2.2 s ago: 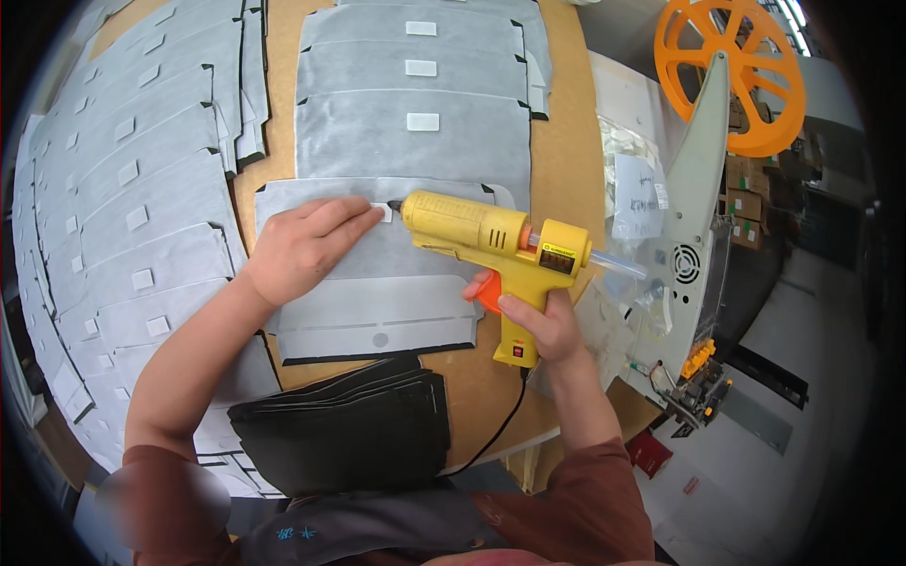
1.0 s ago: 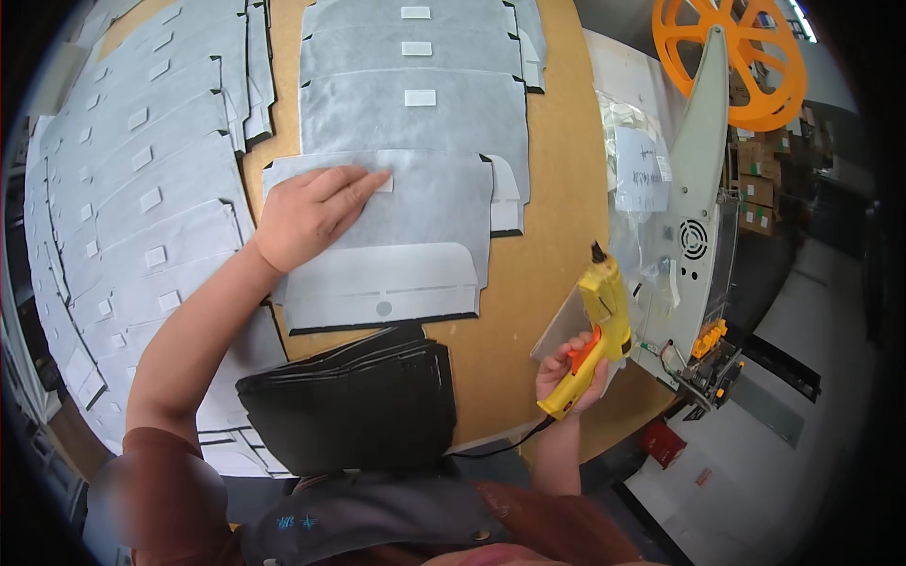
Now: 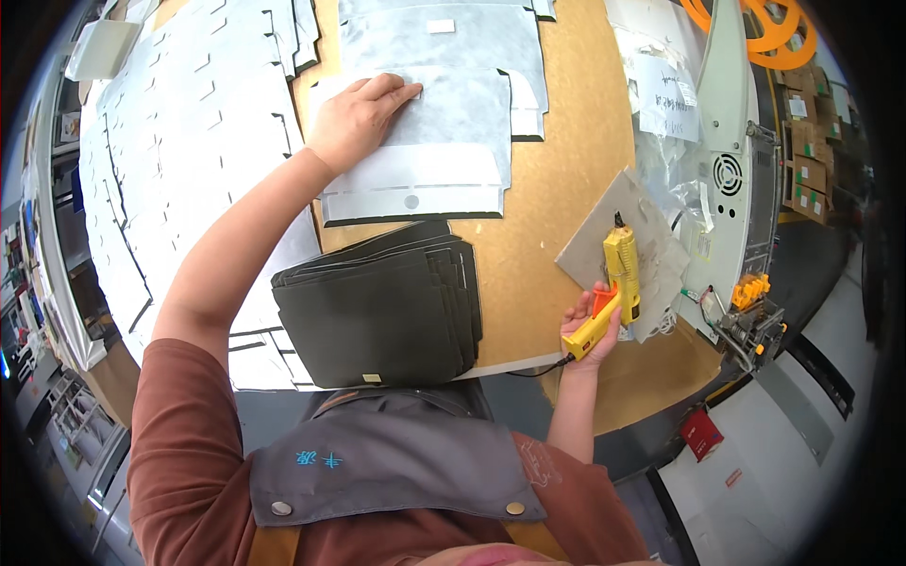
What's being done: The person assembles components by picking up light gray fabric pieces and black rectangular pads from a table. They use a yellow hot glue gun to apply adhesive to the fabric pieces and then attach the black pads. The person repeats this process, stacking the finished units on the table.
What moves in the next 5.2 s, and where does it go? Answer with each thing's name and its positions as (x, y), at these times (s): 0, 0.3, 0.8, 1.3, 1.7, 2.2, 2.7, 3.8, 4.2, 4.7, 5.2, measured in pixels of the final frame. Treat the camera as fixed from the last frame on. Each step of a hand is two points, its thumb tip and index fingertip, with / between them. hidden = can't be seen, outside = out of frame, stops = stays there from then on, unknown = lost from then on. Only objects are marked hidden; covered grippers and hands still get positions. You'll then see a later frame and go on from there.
stack of gray-backed black panels: hidden hidden (123, 277) (123, 277) (123, 277) (123, 277) (123, 277) (123, 277) (123, 277) (126, 274) (122, 255)
left hand: (392, 106)/(420, 87) (382, 112)/(412, 91) (372, 117)/(398, 91) (311, 242)/(314, 226) (183, 289)/(179, 284) (118, 315)/(123, 308) (119, 250)/(120, 237) (112, 239)/(111, 231) (113, 258)/(107, 248) (108, 255)/(105, 254) (108, 239)/(104, 235)
right hand: (620, 310)/(606, 286) (616, 306)/(600, 283) (616, 308)/(593, 286) (606, 288)/(592, 313) (543, 299)/(558, 313) (327, 347)/(337, 348) (333, 340)/(342, 339) (206, 309)/(209, 306) (129, 251)/(125, 242) (129, 222)/(128, 215) (127, 207)/(130, 194)

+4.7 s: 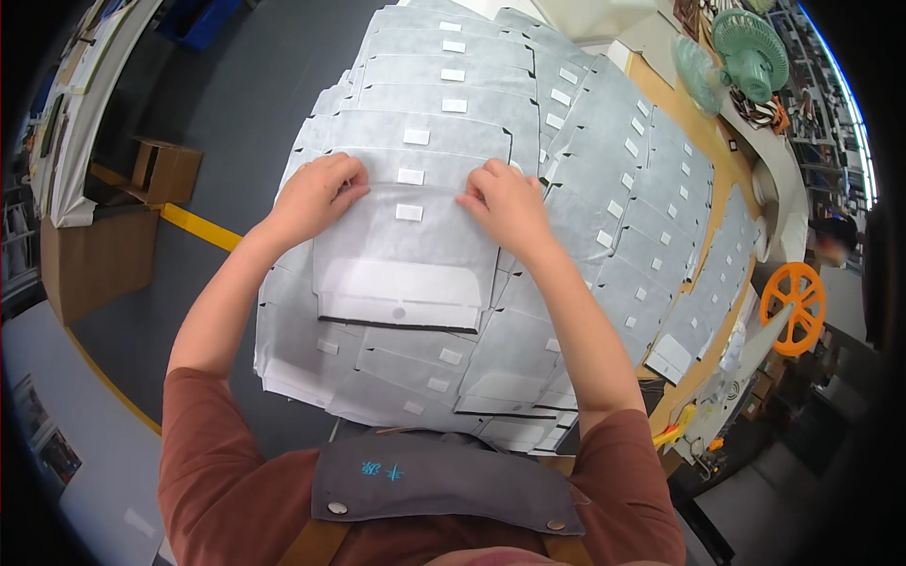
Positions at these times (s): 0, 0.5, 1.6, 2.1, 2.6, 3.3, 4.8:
stack of gray-backed black panels: (405, 255) (405, 220) (443, 154) (445, 146) (447, 120) (444, 89) (438, 103)
left hand: (361, 187)/(356, 181) (365, 160)/(360, 148) (406, 102)/(409, 84) (408, 91)/(416, 72) (409, 73)/(410, 59) (408, 43)/(413, 30) (430, 19)/(441, 18)
right hand: (463, 200)/(477, 196) (465, 177)/(483, 170) (487, 114)/(506, 96) (489, 104)/(499, 94) (486, 79)/(503, 72) (474, 50)/(485, 36) (523, 148)/(537, 127)

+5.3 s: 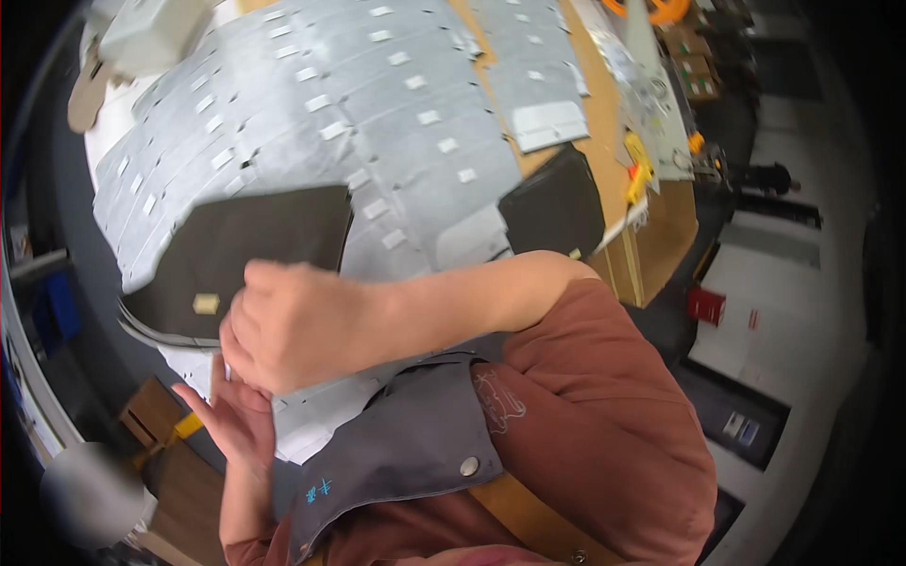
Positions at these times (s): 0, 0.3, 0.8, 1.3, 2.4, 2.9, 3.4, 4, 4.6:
stack of gray-backed black panels: (248, 255) (337, 318) (501, 324) (558, 271) (543, 224) (546, 226) (556, 226) stops
left hand: (172, 378)/(226, 329) (283, 352)/(301, 341) (477, 363)/(452, 306) (553, 263)/(534, 234) (544, 164)/(510, 155) (560, 174)/(521, 156) (565, 206)/(540, 174) (568, 195)/(545, 172) (521, 312)/(525, 267)
right hand: (269, 335)/(259, 320) (341, 385)/(347, 378) (527, 240)/(497, 213) (579, 269)/(557, 250) (561, 257)/(548, 264) (572, 252)/(555, 257) (565, 256)/(559, 251) (573, 242)/(562, 249) (578, 237)/(564, 245)

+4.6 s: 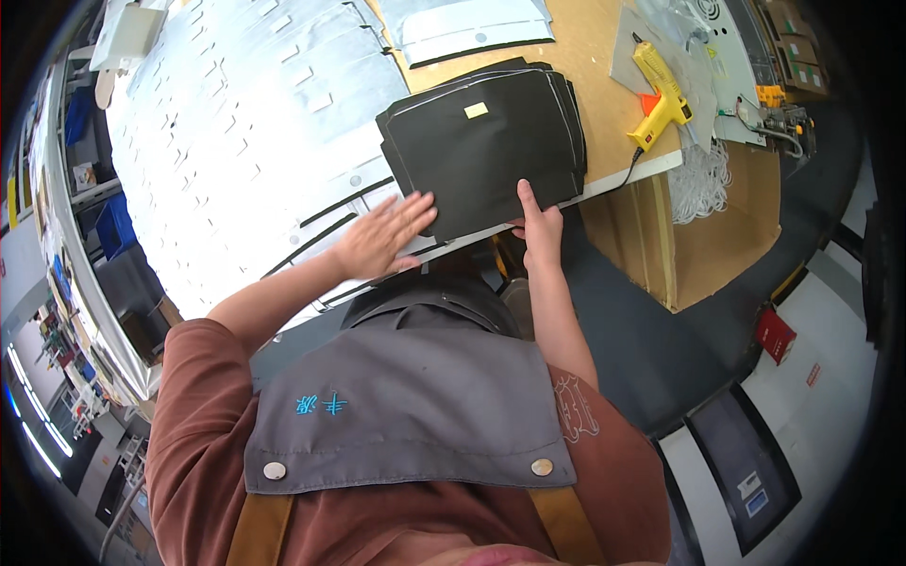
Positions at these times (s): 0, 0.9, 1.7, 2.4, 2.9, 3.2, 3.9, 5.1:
left hand: (419, 265)/(432, 209) (425, 181)/(429, 168) (341, 354)/(339, 350) (301, 349)/(299, 352) (318, 264)/(318, 252) (335, 146)/(332, 117) (319, 106)/(323, 78) (299, 115)/(290, 110)
right hand: (524, 180)/(520, 192) (505, 200)/(510, 222) (442, 248)/(428, 219) (420, 261)/(428, 260) (436, 225)/(435, 213) (427, 213)/(422, 192) (394, 170)/(392, 163) (355, 86)/(357, 68)

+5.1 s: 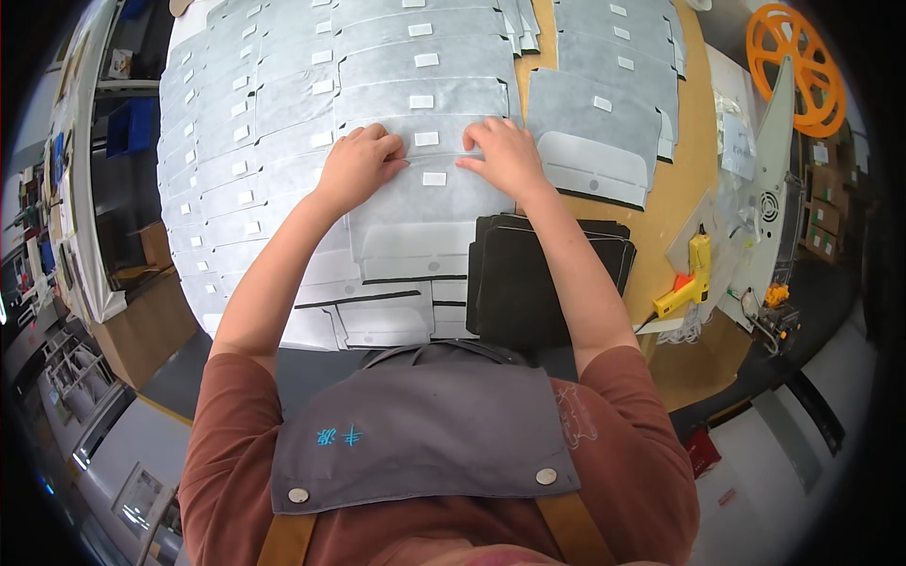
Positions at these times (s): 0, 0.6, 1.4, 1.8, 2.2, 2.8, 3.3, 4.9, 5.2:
stack of gray-backed black panels: (428, 216) (424, 182) (422, 184) (426, 182) (426, 178) (435, 147) (433, 108) stops
left hand: (398, 166)/(392, 157) (389, 122)/(383, 112) (382, 130)/(377, 128) (382, 133)/(381, 118) (385, 132)/(382, 119) (386, 99)/(389, 81) (383, 68)/(391, 44) (411, 45)/(424, 34) (385, 62)/(379, 47)
right hand: (462, 162)/(472, 146) (448, 124)/(462, 110) (483, 124)/(490, 120) (470, 130)/(488, 118) (470, 132)/(483, 125) (471, 97)/(482, 79) (470, 62)/(475, 46) (460, 62)/(465, 49) (461, 45)/(470, 37)

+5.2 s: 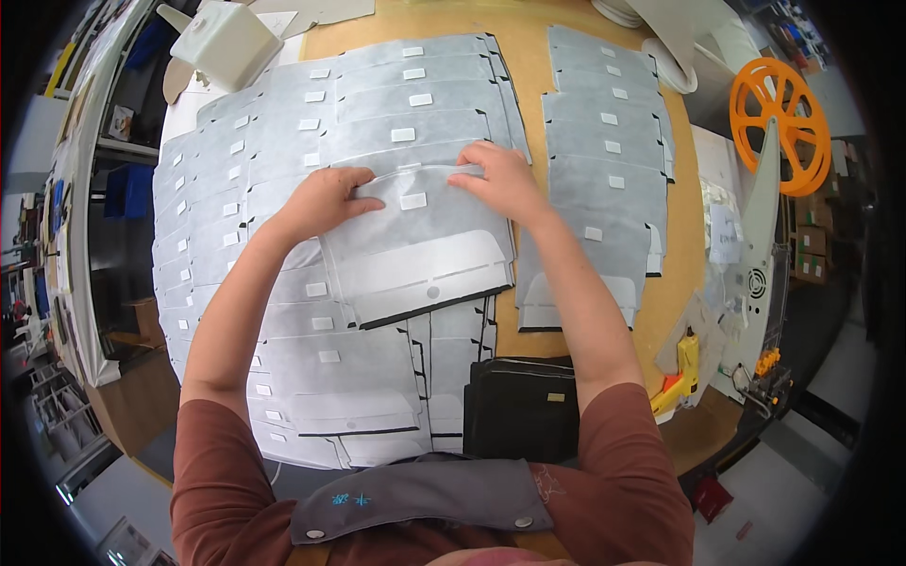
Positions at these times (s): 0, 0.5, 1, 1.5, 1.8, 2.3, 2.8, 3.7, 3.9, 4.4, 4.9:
stack of gray-backed black panels: (420, 246) (417, 218) (422, 185) (420, 179) (414, 182) (368, 331) (362, 442) (405, 446) (403, 450) (490, 488) (525, 515)
left hand: (377, 202)/(370, 181) (371, 173)/(370, 150) (379, 143)/(380, 117) (382, 145)/(382, 111) (338, 166)/(315, 146) (321, 330)/(345, 313) (349, 459)/(360, 423) (353, 451)/(352, 411) (360, 458)/(356, 422) (413, 505)/(427, 432) (492, 520)/(506, 503)
right hand: (453, 181)/(462, 168) (448, 163)/(460, 146) (449, 131)/(460, 108) (450, 131)/(457, 115) (445, 142)/(447, 131) (374, 402)/(374, 401) (490, 363)/(465, 318) (455, 463)/(439, 435) (448, 467)/(431, 439) (518, 524)/(529, 496) (547, 527)/(551, 507)

